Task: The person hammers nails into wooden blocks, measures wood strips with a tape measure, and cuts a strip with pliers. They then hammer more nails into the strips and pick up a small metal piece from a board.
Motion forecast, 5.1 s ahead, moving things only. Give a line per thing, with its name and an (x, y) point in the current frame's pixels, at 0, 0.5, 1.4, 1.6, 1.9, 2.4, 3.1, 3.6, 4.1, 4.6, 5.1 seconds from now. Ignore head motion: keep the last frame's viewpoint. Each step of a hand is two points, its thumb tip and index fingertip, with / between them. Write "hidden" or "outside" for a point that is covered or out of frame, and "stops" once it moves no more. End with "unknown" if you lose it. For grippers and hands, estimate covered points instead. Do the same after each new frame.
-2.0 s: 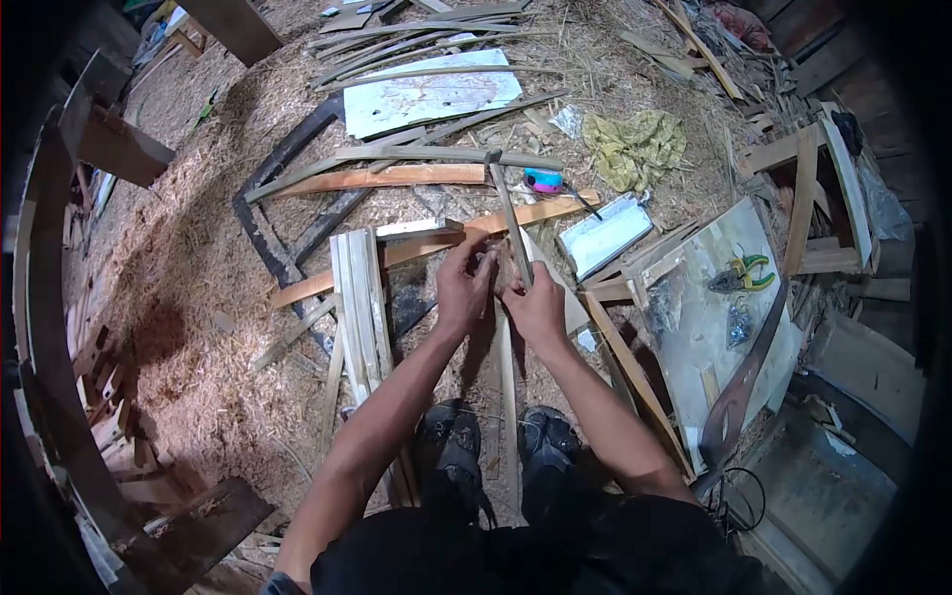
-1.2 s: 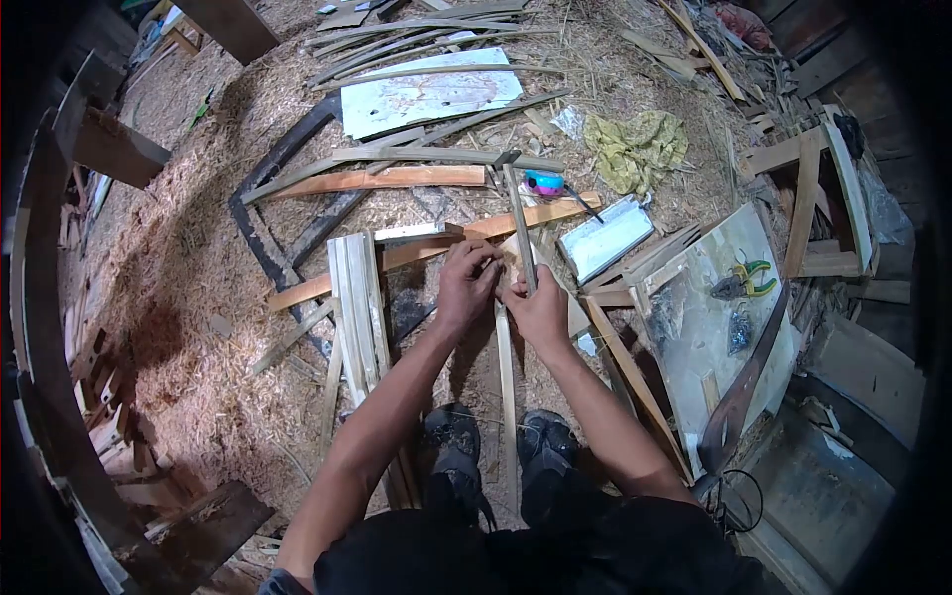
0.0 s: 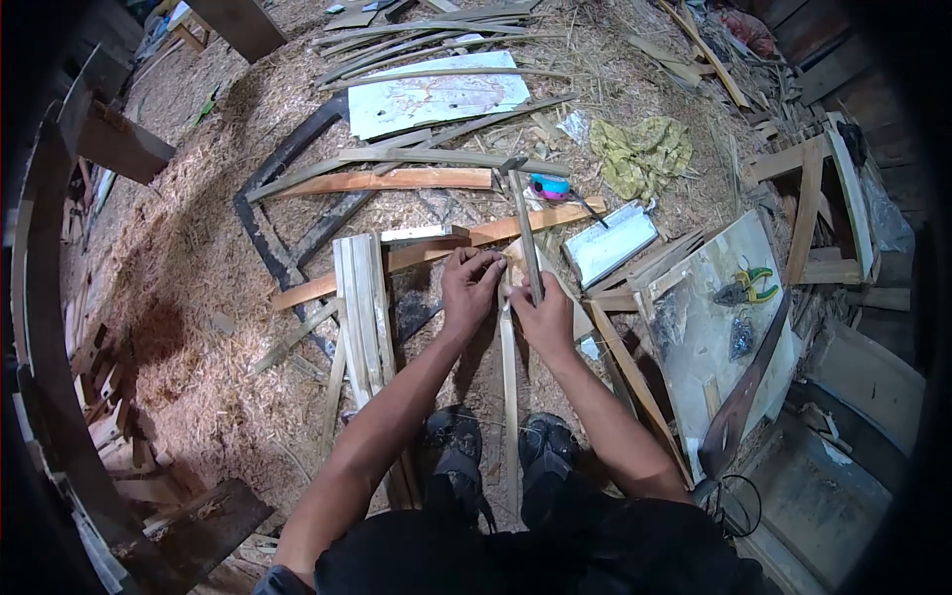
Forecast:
wooden-handled hammer: (525, 226) (527, 301) (535, 298) (535, 298) (531, 304) (532, 299) (530, 305) (538, 297) (530, 302) (527, 302) (539, 300)
right hand: (511, 288)/(529, 284) (541, 370)/(551, 332) (554, 367)/(562, 326) (552, 368)/(560, 329) (546, 371)/(556, 333) (548, 372)/(556, 332) (553, 372)/(558, 332) stops

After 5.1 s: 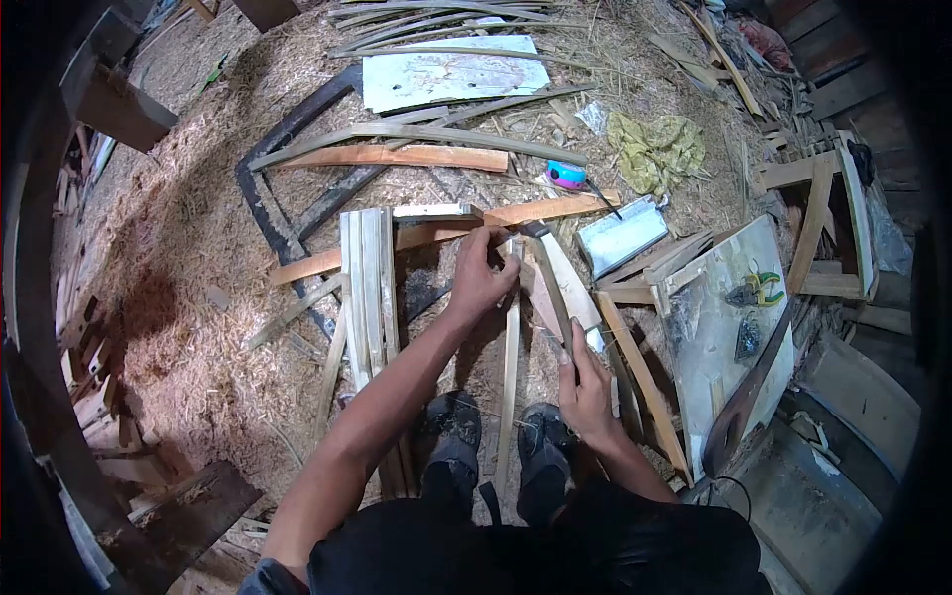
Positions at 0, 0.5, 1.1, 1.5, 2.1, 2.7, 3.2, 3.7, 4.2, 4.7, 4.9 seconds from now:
wooden-handled hammer: (553, 287) (563, 284) (561, 281) (538, 244) (567, 225) (560, 220) (558, 215) (531, 223) (527, 228) (534, 242) (541, 248)
thin wood strip: (510, 367) (510, 366) (510, 368) (497, 380) (505, 378) (514, 379) (509, 384) (503, 398) (501, 399) (499, 383) (496, 380)
left hand: (511, 256)/(502, 235) (511, 257)/(500, 234) (525, 292)/(502, 287) (515, 282)/(515, 293) (524, 291)/(528, 283) (535, 301)/(537, 281) (521, 297)/(537, 293) (523, 290)/(535, 296) (519, 299)/(531, 305) (507, 277)/(515, 274) (499, 282)/(495, 267)
right hand: (567, 358)/(577, 319) (577, 352)/(585, 314) (558, 340)/(567, 326) (541, 286)/(557, 273) (547, 262)/(546, 266) (549, 257)/(540, 257) (541, 263)/(541, 264) (535, 273)/(542, 271) (533, 280)/(540, 275) (548, 293)/(558, 268) (552, 298)/(565, 276)

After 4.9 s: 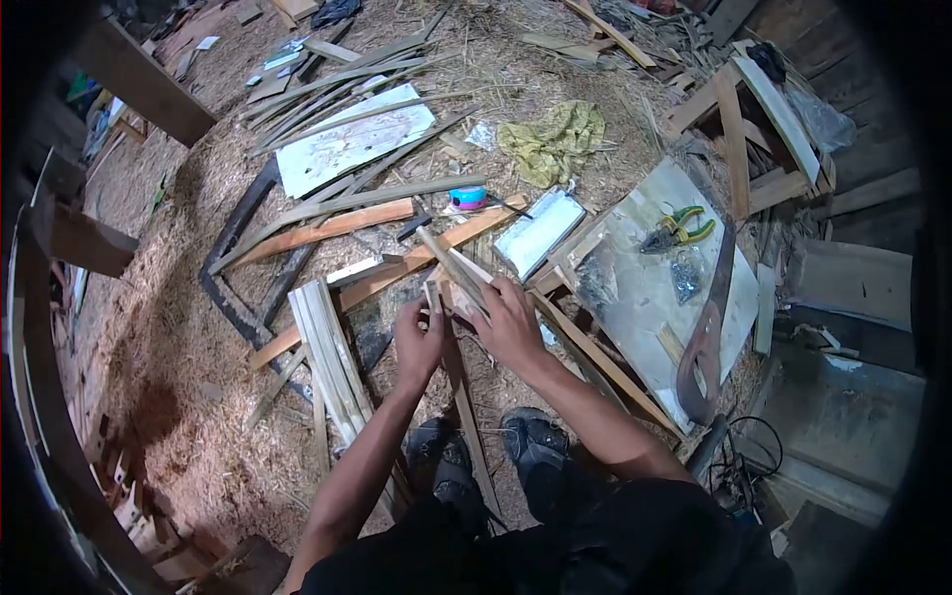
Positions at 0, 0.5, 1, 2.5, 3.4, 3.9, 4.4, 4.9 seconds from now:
thin wood strip: (460, 399) (479, 402) (479, 402) (452, 395) (445, 415) (452, 404) (442, 399) (468, 413)
yellow-green pliers: (677, 232) (677, 232) (664, 227) (447, 306) (454, 293) (468, 308) (469, 325) (453, 343)
left hand: (436, 312)/(430, 300) (613, 225)/(615, 213) (650, 248)/(647, 220) (431, 342)/(422, 347) (400, 339)/(418, 341) (409, 333)/(427, 335) (389, 322)/(400, 325) (411, 340)/(404, 326)
right hand: (479, 310)/(485, 287) (679, 240)/(677, 225) (678, 247)/(684, 225) (443, 325)/(447, 309) (438, 320)/(439, 330) (456, 331)/(466, 341) (463, 344)/(473, 341) (466, 370)/(466, 352)

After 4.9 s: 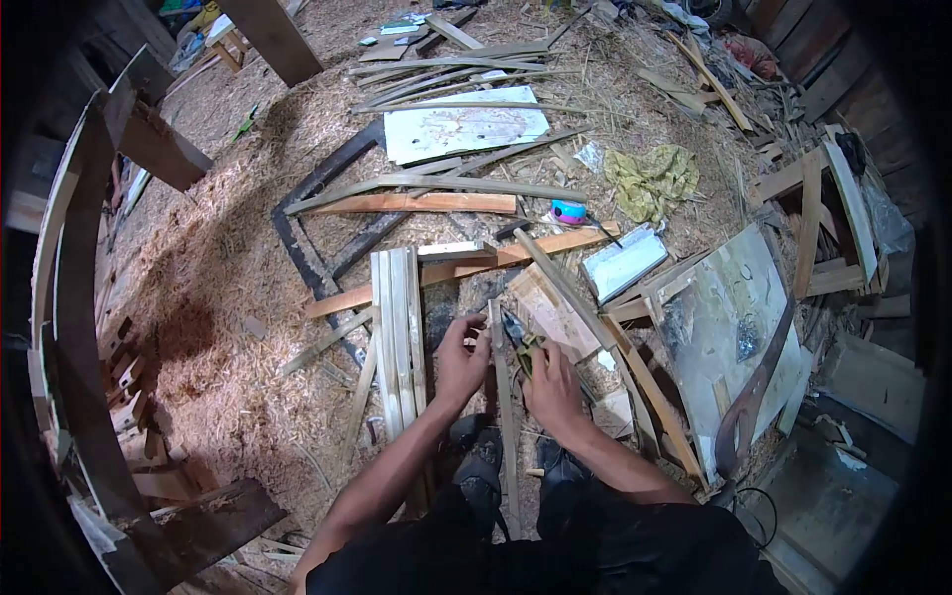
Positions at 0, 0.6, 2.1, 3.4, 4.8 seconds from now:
long thin wood strip: hidden (443, 63) (443, 63) (473, 72) (468, 190)
left hand: (486, 331)/(483, 316) (447, 183)/(445, 168) (431, 100)/(420, 93) (437, 113)/(422, 92) (365, 211)/(357, 202)
right hand: (530, 374)/(535, 357) (493, 191)/(499, 186) (452, 86)/(453, 82) (483, 73)/(483, 72) (540, 190)/(535, 188)

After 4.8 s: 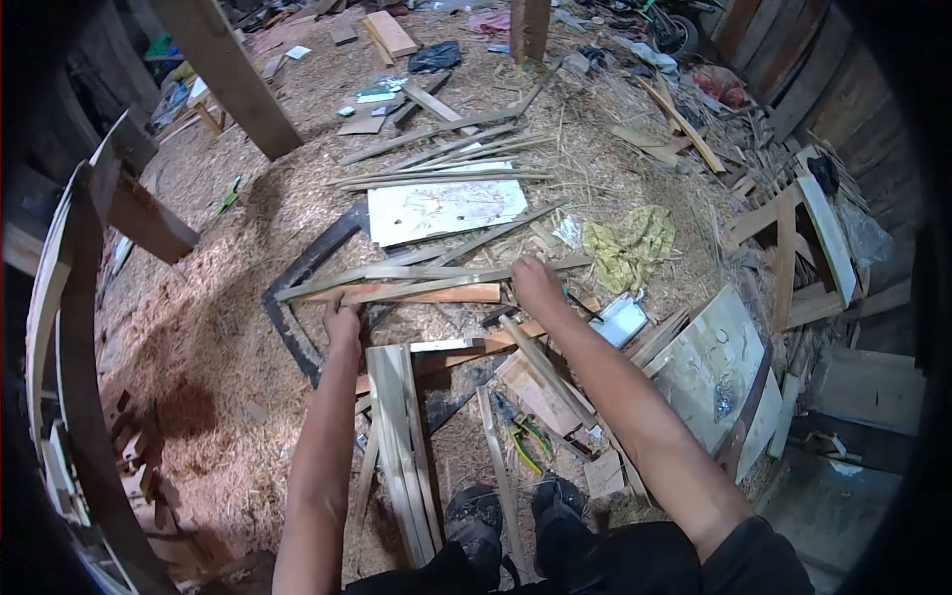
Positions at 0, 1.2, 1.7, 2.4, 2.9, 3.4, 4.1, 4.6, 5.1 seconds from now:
blue and pink tape measure: hidden (495, 278) (597, 257) (610, 270) (599, 267) (601, 264) (600, 267) (563, 235) (537, 277)
left hand: (355, 303)/(346, 291) (479, 282)/(480, 283) (329, 303)/(326, 304) (344, 274)/(342, 275) (340, 299)/(340, 298) (342, 296)/(345, 295) (337, 296)/(337, 293) (368, 260)/(367, 258) (421, 276)/(417, 271)
right hand: (522, 277)/(518, 275) (484, 290)/(494, 276) (587, 263)/(590, 260) (597, 269)/(592, 270) (584, 265)/(583, 268) (588, 264)/(594, 266) (591, 270)/(586, 268) (547, 240)/(562, 246) (530, 284)/(539, 267)

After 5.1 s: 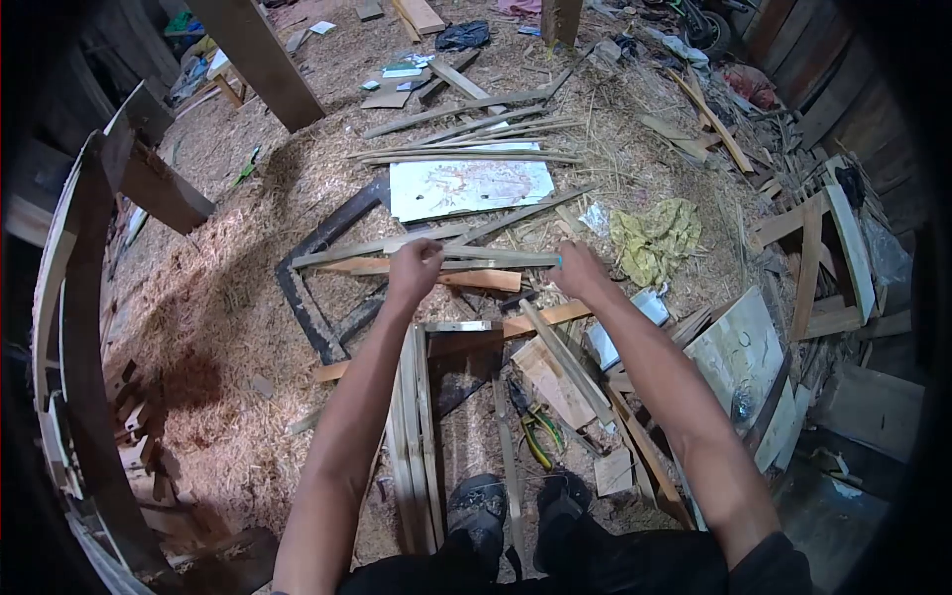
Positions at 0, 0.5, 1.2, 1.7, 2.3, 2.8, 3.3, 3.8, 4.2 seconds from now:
wooden-handled hammer: (562, 354) (562, 354) (562, 354) (562, 354) (562, 354) (562, 354) (562, 354) (558, 343) (564, 322)
long thin wood strip: (491, 263) (488, 262) (460, 275) (500, 396) (528, 411) (526, 411) (519, 425) stops
blue and pink tape measure: (561, 262) (584, 279) stops
left hand: (441, 254)/(437, 248) (432, 271)/(436, 262) (400, 179)/(364, 152) (484, 290)/(489, 290) (530, 357)/(531, 358) (532, 365)/(529, 361) (517, 379)/(514, 378) (516, 374)/(508, 370) (502, 369)/(500, 364)
right hand: (554, 269)/(563, 252) (543, 268)/(544, 254) (492, 316)/(488, 311) (507, 463)/(513, 465) (516, 456)/(522, 451) (513, 447)/(524, 447) (544, 409)/(546, 405) (566, 363)/(567, 350) (570, 358)/(577, 355)

